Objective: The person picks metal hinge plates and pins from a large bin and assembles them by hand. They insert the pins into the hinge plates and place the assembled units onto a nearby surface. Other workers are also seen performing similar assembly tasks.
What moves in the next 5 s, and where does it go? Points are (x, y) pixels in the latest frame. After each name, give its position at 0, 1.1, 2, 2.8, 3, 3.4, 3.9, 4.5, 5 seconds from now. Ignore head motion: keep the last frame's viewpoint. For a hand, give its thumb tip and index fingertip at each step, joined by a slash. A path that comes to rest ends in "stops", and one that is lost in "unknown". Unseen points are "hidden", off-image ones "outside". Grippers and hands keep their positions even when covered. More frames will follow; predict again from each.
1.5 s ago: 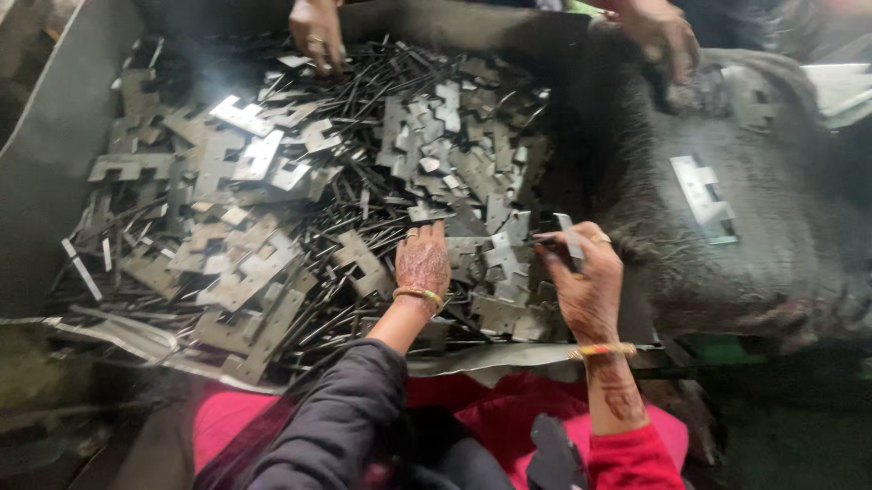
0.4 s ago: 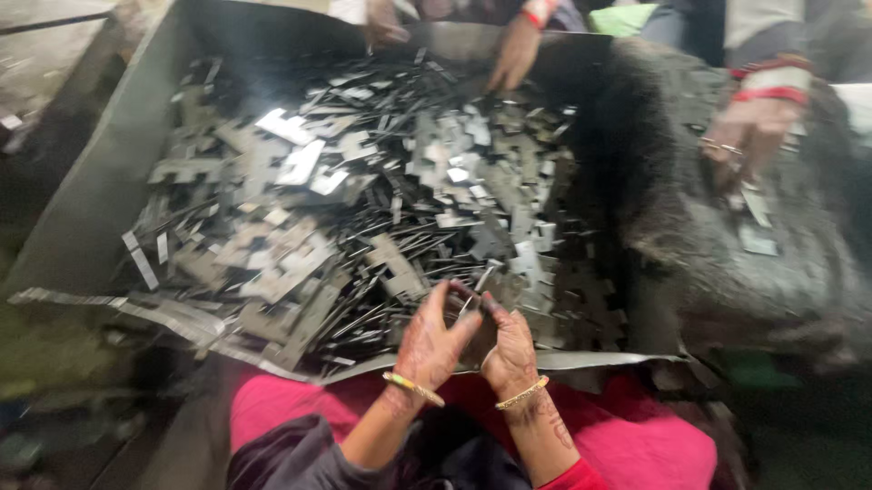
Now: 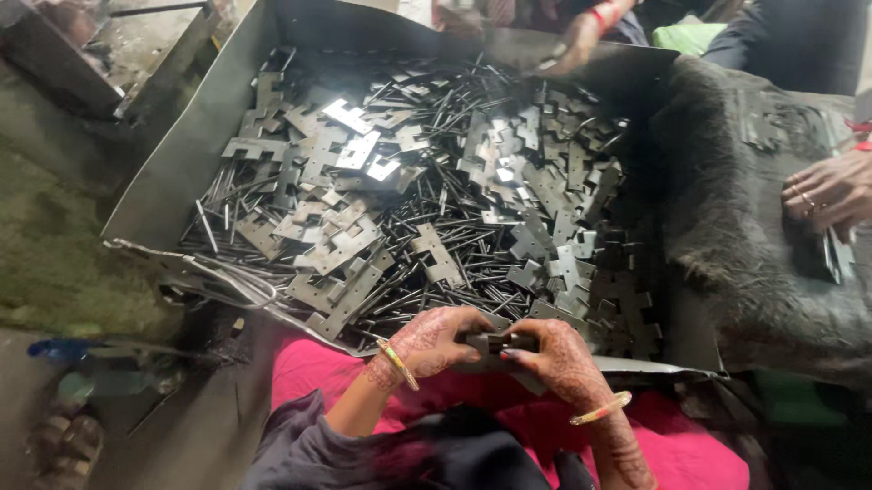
notched steel hinge plate: (501, 351) (828, 267) stops
notched steel hinge plate: (485, 343) (839, 263) stops
notched steel hinge plate: hidden (532, 298) (652, 245) (632, 320) (626, 322) (600, 320) (592, 316) (579, 338) (526, 364)
notched steel hinge plate: hidden hidden hidden hidden hidden (519, 253) (536, 266) (565, 328) (518, 351)
steel hinge pin: hidden hidden hidden (593, 346) (588, 345) (572, 340) (574, 324) (564, 310) (534, 347)
left hand: (475, 354)/(487, 323) (495, 299)/(499, 290) (502, 291)/(495, 289) (552, 240)/(549, 233) (541, 247)/(532, 234) (499, 253)/(500, 244) (513, 264)/(506, 251) (563, 343)/(558, 308) (512, 368)/(526, 331)
right hand: (511, 355)/(511, 336) (578, 286)/(559, 282) (613, 252)/(608, 244) (622, 310)/(605, 296) (612, 305)/(593, 294) (587, 311)/(578, 297) (581, 302)/(570, 292) (590, 308)/(575, 297) (543, 377)/(536, 351)

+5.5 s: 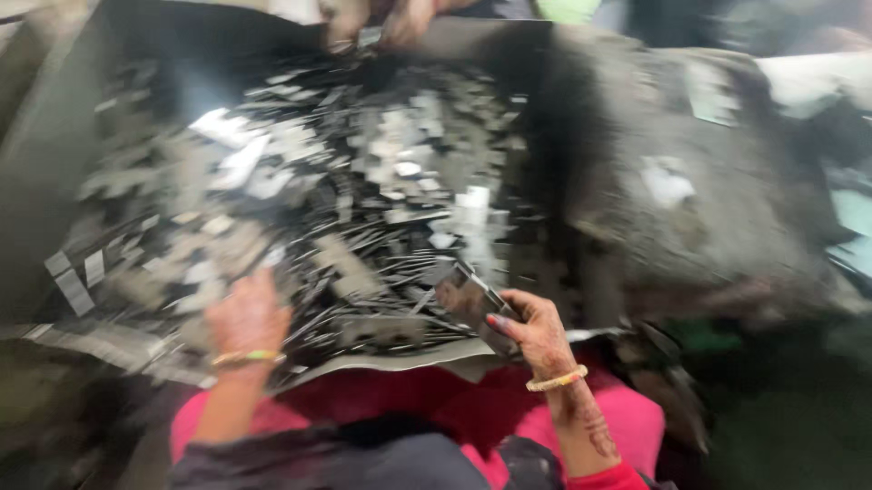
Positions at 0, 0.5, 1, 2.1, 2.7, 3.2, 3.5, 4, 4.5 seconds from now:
notched steel hinge plate: (474, 309) (749, 222) (734, 215) stops
notched steel hinge plate: (484, 298) (770, 219) (749, 213) stops
steel hinge pin: (486, 290) (783, 209) hidden hidden hidden hidden hidden hidden hidden
notched steel hinge plate: hidden (273, 292) (388, 282) (467, 300) (479, 291) (462, 294) (465, 277) (427, 302) (452, 330)
notched steel hinge plate: hidden hidden hidden hidden hidden (434, 245) (455, 286) (417, 292) (462, 320)
left hand: (280, 308)/(261, 278) (279, 315)/(262, 308) (367, 316)/(378, 305) (430, 233)/(428, 227) (400, 206)/(386, 212) (421, 251)/(427, 242) (468, 333)/(477, 298) (420, 317)/(424, 306) (266, 284)/(262, 290)
right hand: (494, 317)/(492, 297) (751, 232)/(767, 224) (514, 264)/(483, 273) (484, 266)/(458, 263) (469, 279)/(459, 270) (481, 269)/(456, 267) (468, 276)/(448, 270) (441, 282)/(471, 237) (477, 339)/(472, 315)

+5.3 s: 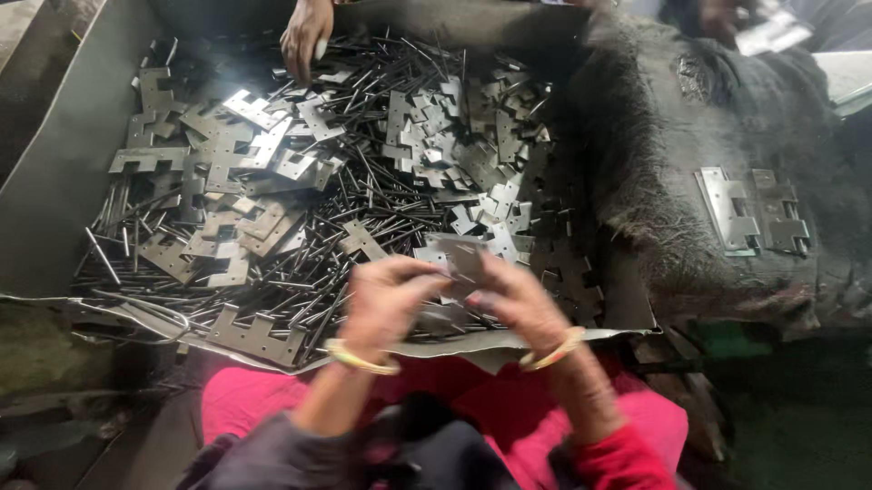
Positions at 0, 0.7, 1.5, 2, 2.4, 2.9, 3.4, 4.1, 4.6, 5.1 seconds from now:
notched steel hinge plate: (459, 259) (385, 254) (418, 258) (425, 251) (477, 308) (470, 294) (406, 325) (694, 208) (705, 213) (705, 213)
notched steel hinge plate: (362, 242) (362, 242) (362, 242) (323, 276) (421, 290) (438, 314) (391, 319) (711, 203) (721, 212) (721, 212)
notched steel hinge plate: hidden hidden hidden hidden hidden hidden hidden (275, 223) (436, 270) (379, 260)
notched steel hinge plate: hidden hidden hidden hidden hidden (426, 266) (426, 266) (426, 266) (436, 267) (446, 267)
left hand: (430, 280)/(431, 268) (339, 306)/(335, 286) (361, 282)/(343, 266) (324, 295)/(315, 287) (403, 307)/(407, 290) (443, 324)/(427, 291) (362, 300)/(368, 276) (276, 225)/(269, 222) (403, 281)/(392, 255) (328, 291)/(324, 276)
right hand: (486, 288)/(476, 259) (382, 267)/(402, 258) (404, 262)/(413, 263) (411, 263)/(419, 261) (474, 272)/(460, 272) (460, 287)/(448, 278) (440, 339)/(436, 318) (699, 221)/(744, 216) (433, 282)/(430, 285) (410, 256)/(408, 255)

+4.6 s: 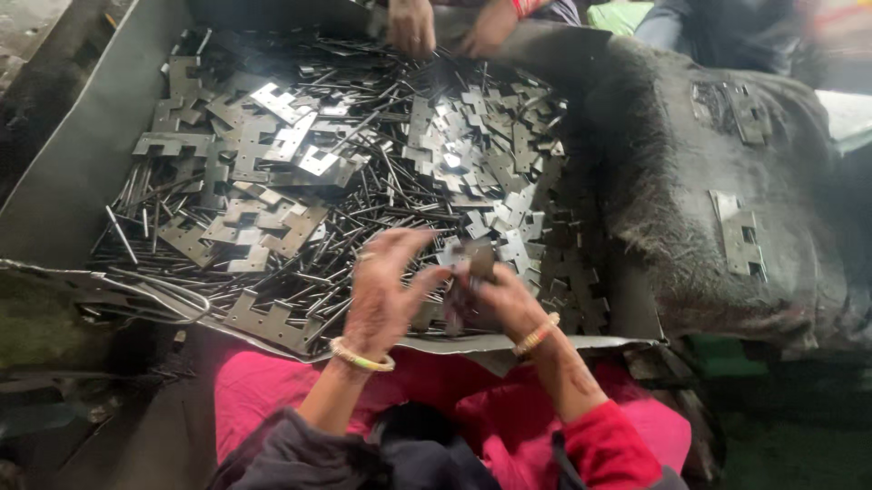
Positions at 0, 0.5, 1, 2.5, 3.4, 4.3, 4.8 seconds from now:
notched steel hinge plate: (466, 265) (408, 253) (577, 285) (450, 319) (745, 236) stops
notched steel hinge plate: (461, 264) (470, 265) (479, 266) (442, 307) (764, 236) stops
notched steel hinge plate: hidden hidden hidden hidden (476, 296) (593, 235) (614, 314)
left hand: (436, 273)/(425, 247) (357, 278)/(354, 263) (454, 261)/(460, 250) (418, 296)/(412, 288) (469, 287)/(465, 283) (420, 288)/(415, 278) (503, 286)/(492, 280)
right hand: (460, 278)/(456, 281) (434, 252)/(433, 251) (578, 263)/(562, 256) (473, 328)/(472, 310) (486, 312)/(481, 266) (590, 222)/(580, 214) (602, 292)/(592, 281)

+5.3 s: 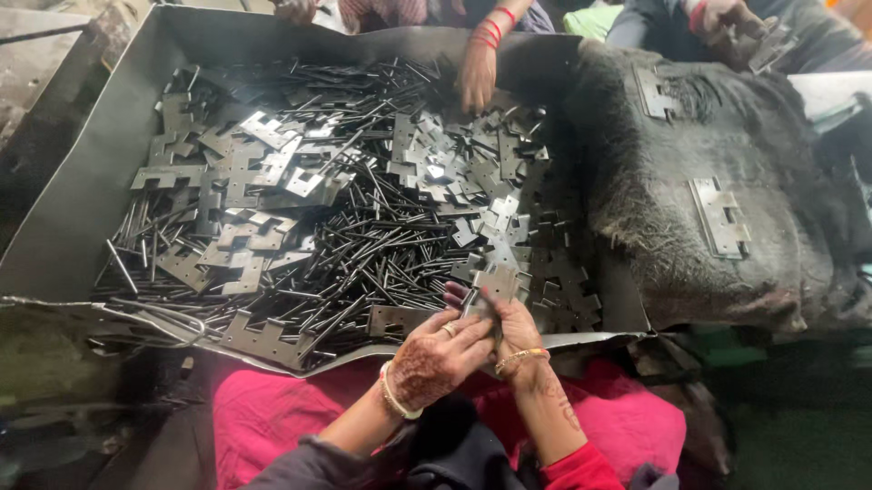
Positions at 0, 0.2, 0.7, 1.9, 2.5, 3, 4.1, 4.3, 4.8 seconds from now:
notched steel hinge plate: (496, 283) (484, 291) (462, 338) (726, 214) (748, 209) stops
notched steel hinge plate: (477, 304) (452, 314) (450, 333) (742, 211) (761, 207) (761, 207) (761, 207) (761, 207) hidden
notched steel hinge plate: (266, 340) (266, 340) (266, 340) (372, 321) (491, 272) (435, 268) (534, 293) (500, 296) (481, 287)
notched steel hinge plate: hidden hidden hidden hidden hidden hidden (478, 234) (453, 270) (453, 308)
left hand: (486, 351)/(490, 333) (455, 323)/(447, 300) (433, 338)/(434, 317) (365, 310)/(355, 303) (399, 301)/(397, 294) (383, 305)/(384, 305) (456, 248)/(451, 242) (435, 254)/(433, 240) (456, 310)/(448, 296)
right hand: (493, 285)/(470, 277) (471, 294)/(454, 282) (485, 347)/(471, 319) (736, 206)/(776, 207) (485, 251)/(468, 253) (445, 267)/(445, 264) (527, 272)/(518, 270) (491, 275)/(477, 275) (470, 290)/(458, 279)

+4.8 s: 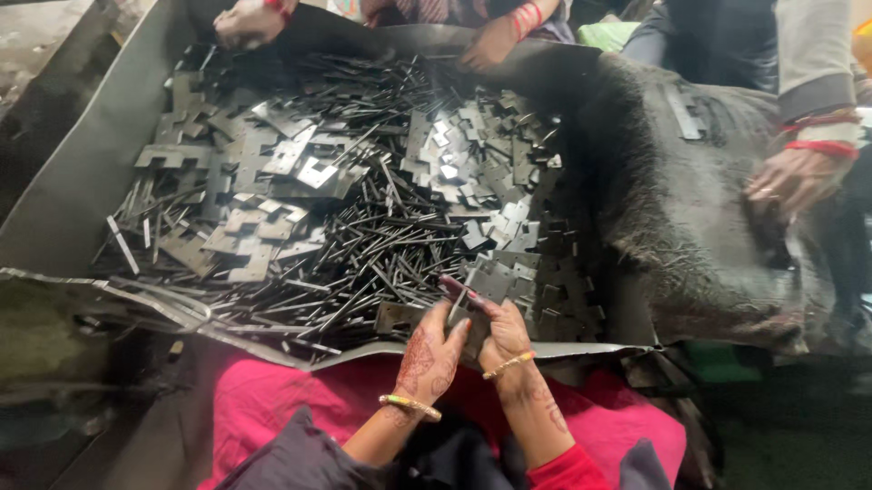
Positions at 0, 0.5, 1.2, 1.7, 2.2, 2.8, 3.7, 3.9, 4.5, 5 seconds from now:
notched steel hinge plate: (488, 289) (461, 321) (719, 216) (734, 241) (734, 241) (734, 241) hidden hidden hidden hidden
notched steel hinge plate: (463, 308) (461, 308) (735, 215) (739, 232) (739, 232) hidden hidden hidden hidden hidden
notched steel hinge plate: (399, 318) (415, 306) (440, 285) (479, 271) (488, 271) (535, 305) (481, 315) (495, 287) (714, 213) (714, 213)
notched steel hinge plate: hidden hidden hidden hidden hidden (430, 264) (468, 302) (507, 278) (728, 213) (728, 213)
notched steel hinge plate: hidden hidden hidden hidden hidden hidden hidden hidden (298, 150) (464, 274)
left hand: (462, 310)/(453, 295) (451, 314)/(442, 301) (426, 290)/(422, 282) (433, 323)/(430, 298) (451, 271)/(453, 266) (422, 261)/(413, 252) (455, 305)/(458, 294) (372, 198)/(373, 193) (291, 177)/(297, 165) (432, 304)/(421, 285)
right hand: (475, 290)/(464, 278) (483, 326)/(482, 304) (724, 216)/(783, 214) (487, 267)/(478, 260) (510, 275)/(508, 274) (527, 285)/(521, 271) (490, 318)/(491, 290) (516, 308)/(518, 291) (679, 226)/(730, 213) (490, 237)/(471, 232)

